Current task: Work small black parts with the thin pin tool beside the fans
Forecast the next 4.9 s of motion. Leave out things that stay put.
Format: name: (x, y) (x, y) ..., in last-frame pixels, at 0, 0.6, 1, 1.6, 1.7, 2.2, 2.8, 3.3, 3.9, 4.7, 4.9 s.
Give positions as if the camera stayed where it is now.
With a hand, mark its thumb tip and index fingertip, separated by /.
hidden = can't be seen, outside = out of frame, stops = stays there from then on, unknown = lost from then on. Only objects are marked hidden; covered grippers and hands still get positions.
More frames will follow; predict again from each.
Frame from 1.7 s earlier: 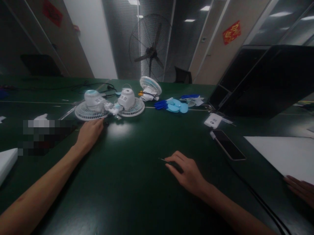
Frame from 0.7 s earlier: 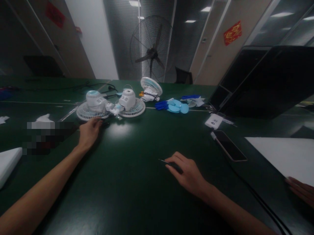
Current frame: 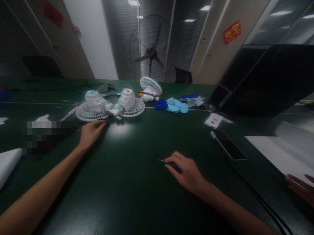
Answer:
thin pin tool with black handle: (171, 165) (171, 165) (171, 165) (169, 169) (169, 170) (165, 169) (173, 162) (176, 163) (177, 163) (174, 169) (175, 166)
small black plastic part: (105, 125) (105, 125) (113, 130) (150, 165) (150, 166) (152, 169) (154, 166) (153, 171) (155, 170) (142, 156) (143, 155)
left hand: (106, 124)/(105, 122) (106, 125)/(106, 123) (115, 129)/(115, 128) (153, 170)/(154, 166) (153, 170)/(154, 166) (155, 177)/(158, 169) (154, 178)/(161, 167) (151, 178)/(157, 170) (154, 178)/(157, 169) (143, 160)/(147, 153) (143, 160)/(148, 155)
right hand: (169, 167)/(165, 163) (169, 167)/(165, 163) (169, 167)/(164, 164) (167, 171)/(162, 167) (166, 172)/(162, 168) (164, 171)/(159, 167) (170, 163)/(166, 160) (173, 164)/(169, 161) (173, 164)/(169, 162) (170, 171)/(166, 167) (169, 169)/(166, 165)

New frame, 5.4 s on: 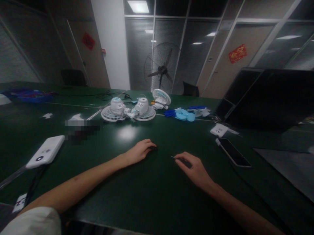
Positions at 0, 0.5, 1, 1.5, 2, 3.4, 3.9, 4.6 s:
thin pin tool with black handle: (182, 160) (181, 159) (182, 158) (182, 158) (181, 158) (182, 159) (180, 161) (178, 166)
small black plastic part: (152, 148) (146, 147) (148, 145) (136, 134) (128, 128) (125, 130) (139, 136) (163, 160)
left hand: (151, 150)/(157, 148) (141, 136)/(145, 135) (147, 148)/(150, 147) (137, 133)/(138, 133) (129, 127)/(131, 127) (127, 128)/(126, 127) (141, 139)/(142, 133) (164, 165)/(169, 156)
right hand: (178, 161)/(175, 159) (178, 160)/(175, 159) (178, 160)/(175, 158) (178, 160)/(175, 158) (177, 158)/(174, 157) (177, 160)/(175, 158) (176, 164)/(173, 160) (175, 168)/(172, 165)

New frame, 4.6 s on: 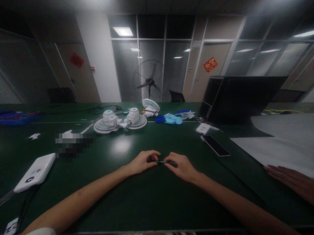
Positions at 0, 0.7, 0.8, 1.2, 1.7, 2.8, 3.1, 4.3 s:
thin pin tool with black handle: (169, 163) (175, 153) (177, 151) (176, 152) stops
small black plastic part: (156, 161) (161, 164) (163, 170) (144, 145) (126, 139) stops
left hand: (157, 165)/(161, 156) (160, 168)/(163, 156) (163, 178)/(170, 167) (143, 150)/(147, 143) (121, 138)/(126, 131) (126, 135)/(127, 134) stops
right hand: (167, 165)/(164, 164) (171, 154)/(169, 153) (173, 152)/(171, 151) (172, 153)/(170, 152) stops

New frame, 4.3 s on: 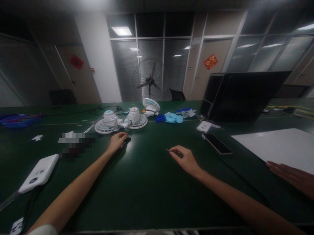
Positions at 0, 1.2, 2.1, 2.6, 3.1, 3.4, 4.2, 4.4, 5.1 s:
thin pin tool with black handle: (176, 152) (171, 163) (171, 161) (172, 161) (172, 161) (173, 161) (172, 161) (172, 161) (170, 163)
small black plastic part: (128, 140) (157, 162) (157, 163) (128, 144) (120, 140) (120, 140) (121, 140) (121, 140) (150, 161)
left hand: (127, 136)/(127, 135) (158, 167)/(162, 158) (159, 168)/(163, 157) (128, 146)/(130, 145) (117, 143)/(118, 138) (117, 142)/(116, 142) (120, 139)/(120, 137) (120, 139)/(120, 137) (149, 163)/(151, 161)
right hand: (171, 153)/(170, 152) (169, 165)/(168, 164) (167, 163)/(165, 162) (168, 163)/(166, 162) (168, 163)/(166, 162) (168, 163)/(166, 162) (168, 163)/(166, 162) (168, 163)/(166, 162) (167, 167)/(165, 164)

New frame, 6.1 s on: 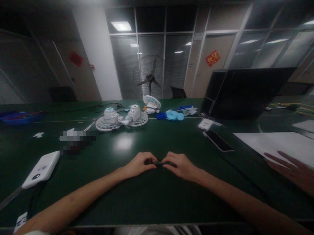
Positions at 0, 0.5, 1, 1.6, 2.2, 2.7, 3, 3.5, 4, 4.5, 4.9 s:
small black plastic part: (155, 163) (155, 163) (154, 161) (155, 160) (120, 137) stops
left hand: (157, 168)/(157, 165) (157, 170)/(160, 161) (157, 169)/(160, 158) (153, 164)/(159, 159) (122, 137)/(123, 135) (117, 141)/(116, 141) (117, 138)/(116, 138) (117, 140)/(118, 138) (119, 134)/(117, 135) (121, 135)/(119, 136) (123, 136)/(121, 136)

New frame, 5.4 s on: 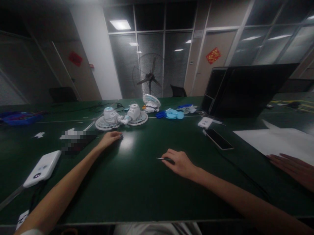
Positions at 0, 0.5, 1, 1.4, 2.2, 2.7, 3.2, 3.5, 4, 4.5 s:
small black plastic part: (120, 138) (120, 137) (120, 138) (120, 138) (130, 140) (151, 160) (154, 162) (154, 160) (156, 163) (127, 139)
left hand: (121, 137)/(122, 135) (122, 136)/(121, 134) (123, 137)/(121, 135) (122, 137)/(121, 135) (130, 142)/(131, 136) (152, 164)/(154, 161) (154, 166)/(155, 163) (154, 167)/(157, 155) (154, 168)/(158, 165) (128, 140)/(129, 137)
right hand: (165, 162)/(162, 159) (164, 162)/(161, 159) (164, 162)/(162, 159) (164, 162)/(162, 159) (164, 162)/(162, 158) (165, 164)/(162, 162) (163, 164)/(160, 162) (164, 160)/(161, 157) (166, 154)/(164, 153) (166, 155)/(164, 154)

